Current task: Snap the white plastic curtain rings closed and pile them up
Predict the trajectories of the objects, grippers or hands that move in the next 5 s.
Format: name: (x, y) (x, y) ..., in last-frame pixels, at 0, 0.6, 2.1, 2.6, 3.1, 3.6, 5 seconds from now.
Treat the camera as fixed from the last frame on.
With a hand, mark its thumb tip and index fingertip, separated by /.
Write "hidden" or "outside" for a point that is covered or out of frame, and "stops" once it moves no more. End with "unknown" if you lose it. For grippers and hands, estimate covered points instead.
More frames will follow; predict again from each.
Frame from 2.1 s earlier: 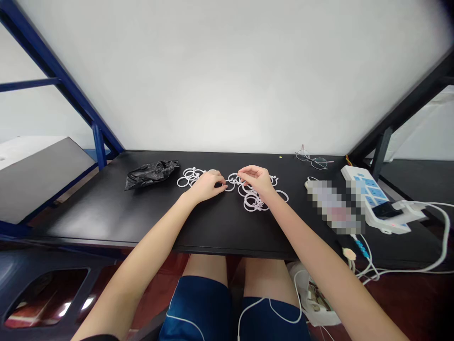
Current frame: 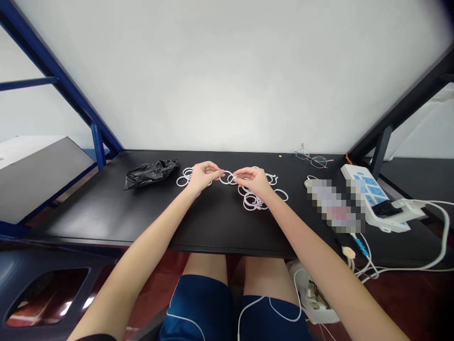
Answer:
left hand: (227, 171)/(219, 171) (231, 180)/(228, 167) (230, 177)/(232, 168) (231, 176)/(233, 168) (231, 176)/(233, 169) (231, 177)/(232, 169) (233, 182)/(229, 172)

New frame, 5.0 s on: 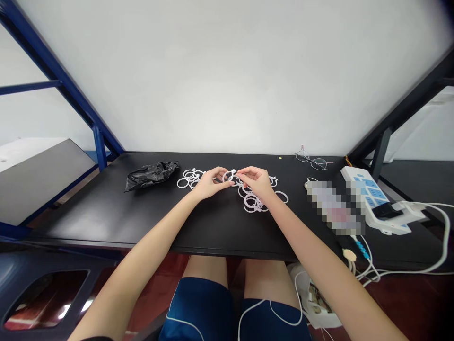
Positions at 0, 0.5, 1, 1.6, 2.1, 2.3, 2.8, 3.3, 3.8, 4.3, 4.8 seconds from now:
white plastic curtain ring: (228, 177) (218, 170) (218, 170) (218, 170) (218, 170) (218, 170) (219, 171) (209, 174) hidden hidden hidden
white plastic curtain ring: (232, 180) (232, 180) (232, 180) (233, 179) (234, 178) (238, 171) (244, 164) (241, 165) (242, 165) (235, 172) (229, 175)
left hand: (234, 184)/(230, 174) (222, 176)/(218, 164) (222, 176)/(219, 164) unknown
right hand: (237, 174)/(238, 175) (234, 189)/(232, 187) (240, 187)/(233, 187) (241, 185)/(240, 184) (240, 184)/(240, 186) (240, 179)/(241, 179) (242, 172)/(245, 173) (241, 173)/(246, 173) (240, 173)/(244, 173) (233, 181)/(238, 180) (230, 188)/(234, 184)

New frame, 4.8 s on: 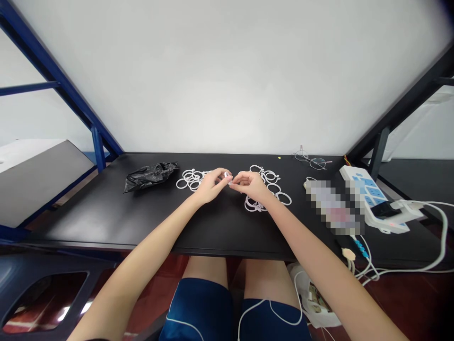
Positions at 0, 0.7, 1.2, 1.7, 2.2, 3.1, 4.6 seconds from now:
white plastic curtain ring: (227, 176) (227, 175) (226, 175) (229, 182) (229, 183) (228, 184) (231, 188)
left hand: (231, 176)/(232, 176) (229, 174)/(230, 174) (233, 182)/(230, 173) (234, 190)/(233, 180) (235, 191)/(237, 179) (235, 189)/(236, 178) (236, 194)/(240, 192)
right hand: (229, 188)/(233, 185) (229, 184)/(231, 184) (230, 183)/(230, 184) (232, 180)/(233, 180) (230, 186)/(229, 180) (229, 185)/(225, 181) (231, 182)/(241, 196)

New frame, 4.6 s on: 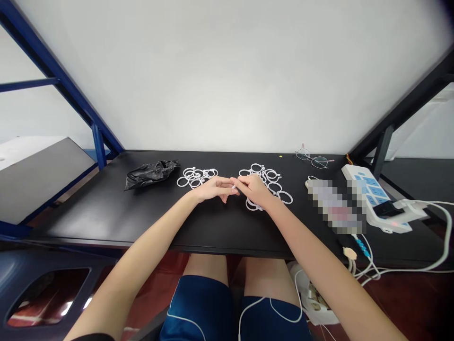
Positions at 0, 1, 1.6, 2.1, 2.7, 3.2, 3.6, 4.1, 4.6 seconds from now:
white plastic curtain ring: (231, 187) (231, 187) (231, 187) (230, 186) (216, 171) (216, 176) (215, 179) (215, 180) hidden
left hand: (237, 192)/(240, 191) (237, 191)/(241, 191) (236, 191)/(241, 191) (238, 191)/(242, 185) (226, 171)/(228, 172) (225, 177)/(226, 172) (219, 182)/(224, 175) (222, 181)/(226, 176) (225, 180)/(228, 177)
right hand: (232, 181)/(242, 194) (232, 180)/(241, 194) (232, 180)/(241, 194) (232, 180)/(247, 190) (243, 167)/(253, 179) (250, 178)/(242, 174) (246, 182)/(239, 180) (245, 182)/(238, 182) (244, 174)/(244, 176)

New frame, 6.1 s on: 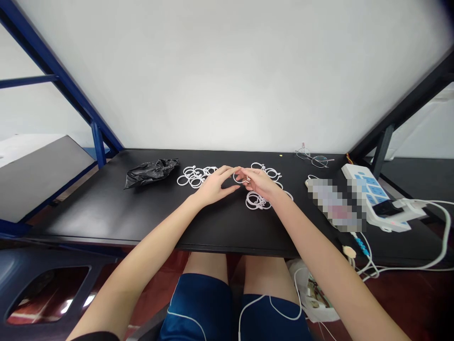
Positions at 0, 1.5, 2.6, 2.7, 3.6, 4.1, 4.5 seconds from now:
left hand: (237, 186)/(243, 168) (233, 184)/(240, 172) (236, 183)/(237, 175) (237, 183)/(238, 175) (237, 182)/(238, 178) (237, 182)/(237, 178) (236, 180)/(237, 174)
right hand: (240, 168)/(236, 173) (235, 175)/(235, 176) stops

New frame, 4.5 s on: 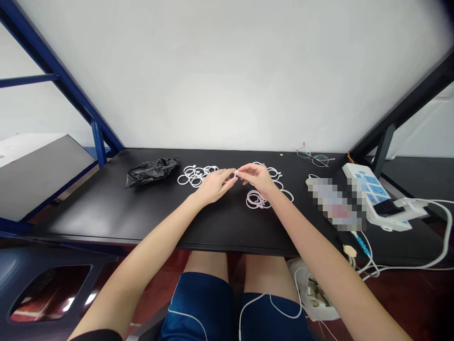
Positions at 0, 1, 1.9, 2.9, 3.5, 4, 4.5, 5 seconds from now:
white plastic curtain ring: (233, 177) (224, 189) stops
white plastic curtain ring: hidden (246, 176) (235, 172) (232, 173) (230, 175) stops
left hand: (236, 179)/(238, 173) (234, 183)/(231, 178) (234, 180)/(236, 165) (235, 180)/(229, 181) (234, 181)/(227, 175) (233, 181)/(227, 173) stops

